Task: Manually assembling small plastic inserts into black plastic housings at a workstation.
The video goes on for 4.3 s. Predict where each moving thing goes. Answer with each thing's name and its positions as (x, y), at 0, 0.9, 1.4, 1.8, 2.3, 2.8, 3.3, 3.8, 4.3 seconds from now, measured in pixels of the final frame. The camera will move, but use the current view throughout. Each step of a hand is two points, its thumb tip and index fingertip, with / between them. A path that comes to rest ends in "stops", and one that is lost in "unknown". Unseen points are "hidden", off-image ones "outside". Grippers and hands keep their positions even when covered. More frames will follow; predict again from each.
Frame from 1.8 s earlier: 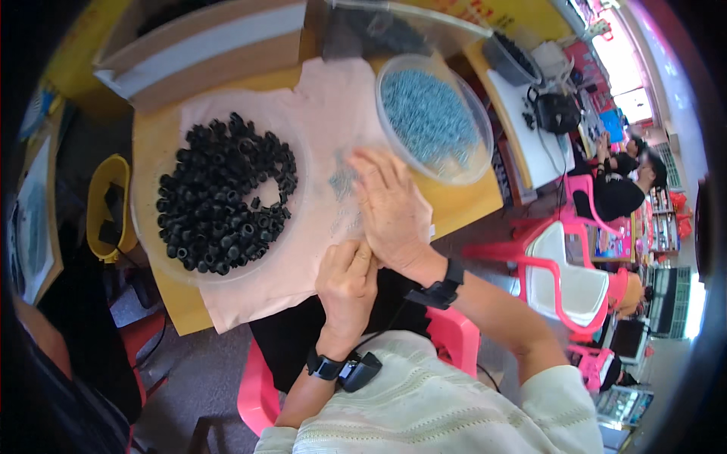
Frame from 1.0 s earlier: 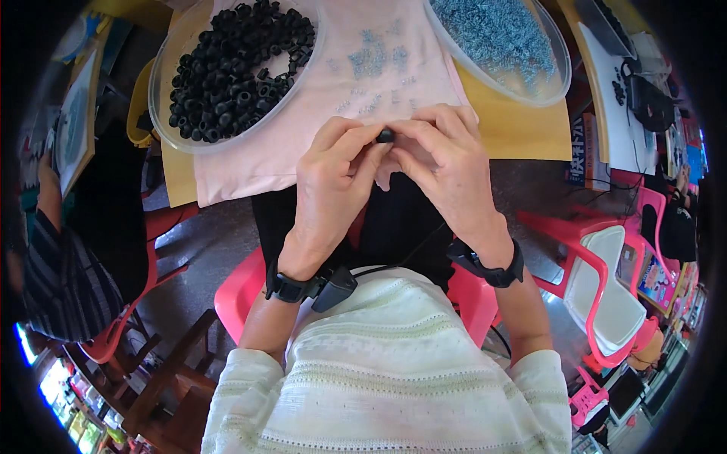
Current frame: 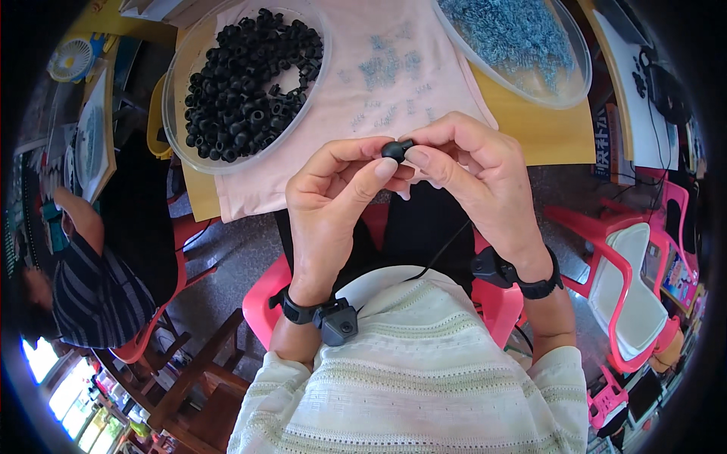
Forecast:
round black plastic housing: (393, 152) (397, 157) (415, 175) (401, 155) (399, 163) (401, 164) (401, 160) hidden hidden
left hand: (383, 162)/(386, 140) (398, 168)/(405, 154) (397, 166)/(417, 168) (387, 154)/(403, 150) (390, 169)/(398, 156) (386, 165)/(399, 156) (389, 164)/(403, 162) (384, 166)/(402, 170) (389, 169)/(415, 180)
right hand: (419, 150)/(411, 147) (401, 159)/(432, 156) (412, 163)/(436, 164) (463, 116)/(458, 148) (427, 152)/(419, 155) (430, 150)/(419, 158) (395, 146)/(423, 156) (383, 165)/(420, 169) (389, 171)/(423, 173)

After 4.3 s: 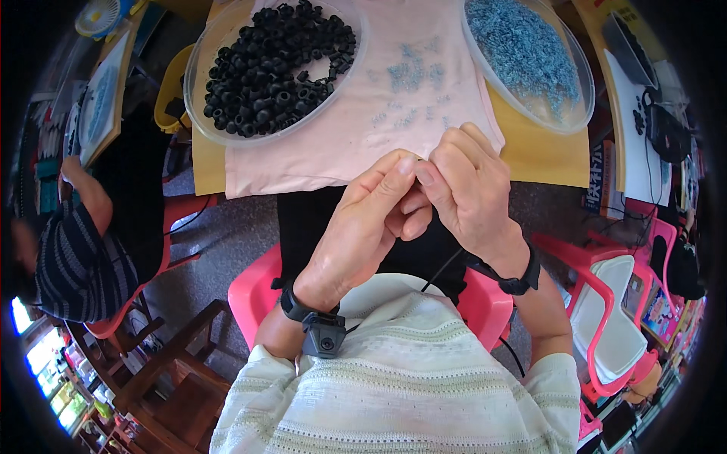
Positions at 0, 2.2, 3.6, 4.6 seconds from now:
left hand: (408, 163)/(430, 178) (437, 174)/(441, 162) (438, 184)/(442, 168) (389, 147)/(419, 153)
right hand: (407, 166)/(438, 172) (440, 106)/(453, 134) (441, 119)/(456, 144) (444, 166)/(446, 141)

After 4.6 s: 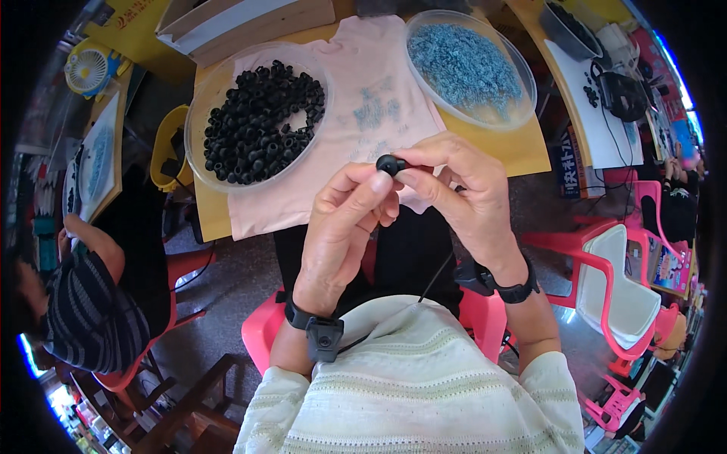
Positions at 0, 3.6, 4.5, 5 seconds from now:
left hand: (361, 171)/(385, 173) (292, 146)/(289, 130) (275, 134)/(272, 122) (276, 163)/(272, 142)

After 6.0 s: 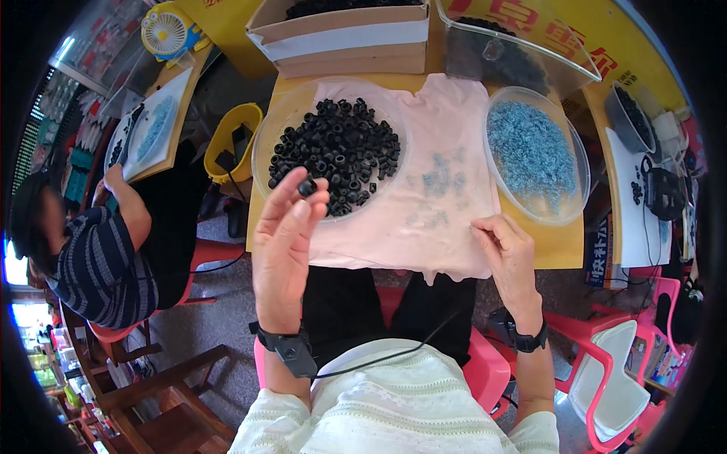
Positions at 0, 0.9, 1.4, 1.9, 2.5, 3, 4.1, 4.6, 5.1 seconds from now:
round black plastic housing: (307, 188) (437, 264) (411, 249) (388, 279) (384, 271) (404, 267) (431, 273) stops
small black plastic insert: hidden hidden hidden hidden (362, 177) (433, 224) (448, 272) (446, 268) (440, 267)
small blue metal spring: hidden (450, 261) (422, 271) (393, 281) (388, 271) (408, 266) hidden hidden hidden
left hand: (297, 200)/(300, 171) (428, 273)/(434, 254) (402, 250)/(412, 240) (379, 284)/(387, 269) (377, 275)/(386, 261) (391, 271)/(403, 256) (421, 278)/(429, 263) stops
right hand: (479, 235)/(480, 225) (456, 269)/(454, 253) (427, 278)/(419, 243) (372, 183)/(365, 177) (370, 179)/(367, 170) (440, 233)/(429, 208) (459, 276)/(452, 260) (452, 276)/(449, 258) (451, 273)/(444, 259)

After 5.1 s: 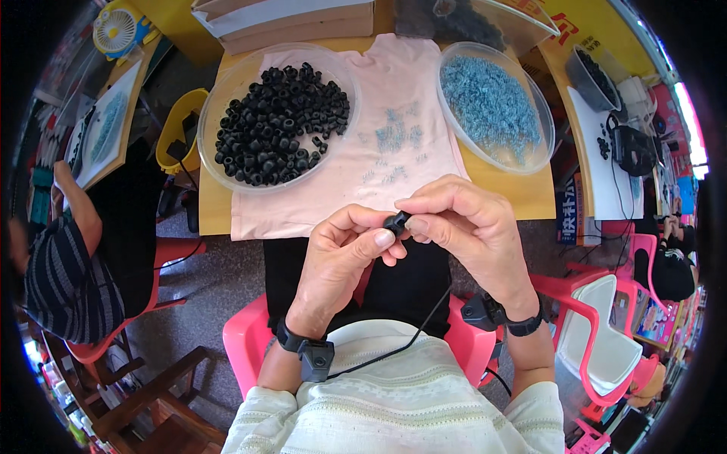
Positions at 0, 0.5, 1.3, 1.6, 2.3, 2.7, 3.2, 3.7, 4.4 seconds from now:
round black plastic housing: (393, 226) (391, 225) (391, 212) (397, 214) (410, 224) (402, 214) (403, 200) hidden hidden
small black plastic insert: (403, 218) (402, 215) (397, 204) (401, 204) hidden hidden hidden hidden hidden
left hand: (384, 235)/(389, 220) (378, 231)/(384, 218) (381, 215)/(389, 209) (382, 219)/(390, 212) (396, 222)/(408, 223) (390, 214)/(399, 212) (400, 206)/(399, 192) (413, 212)/(416, 197) (415, 217)/(417, 208)
right hand: (416, 223)/(406, 208) (415, 218)/(407, 204) (407, 208)/(403, 199) (408, 222)/(410, 200) (410, 235)/(418, 216) (404, 227)/(413, 205) (419, 214)/(424, 202) (423, 176)/(431, 191) (422, 177)/(435, 198)

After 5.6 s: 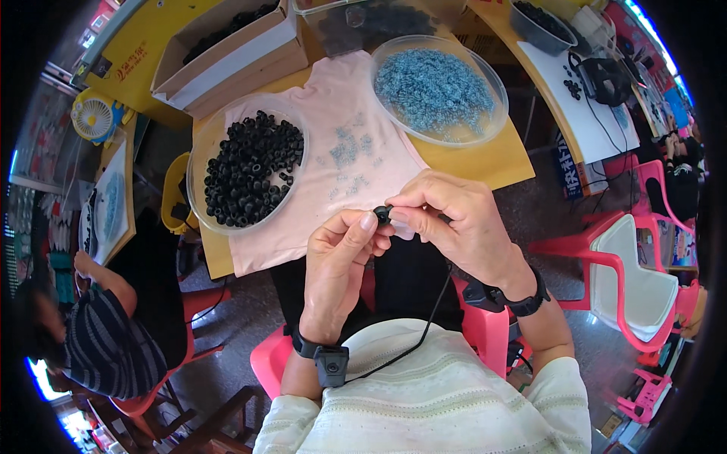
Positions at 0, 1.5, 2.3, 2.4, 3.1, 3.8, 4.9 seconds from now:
round black plastic housing: hidden hidden hidden hidden (314, 216) (350, 235) (369, 222)
left hand: (363, 218)/(378, 222) (269, 174)/(272, 168) (262, 173)/(254, 166) (262, 173)/(254, 166) (306, 228)/(302, 207) (345, 247)/(340, 223) (366, 235)/(365, 215)
right hand: (398, 216)/(400, 210) (391, 202)/(393, 212) (390, 198)/(396, 210) (390, 199)/(396, 210) (382, 179)/(383, 169) (403, 181)/(398, 175) (383, 228)/(372, 210)

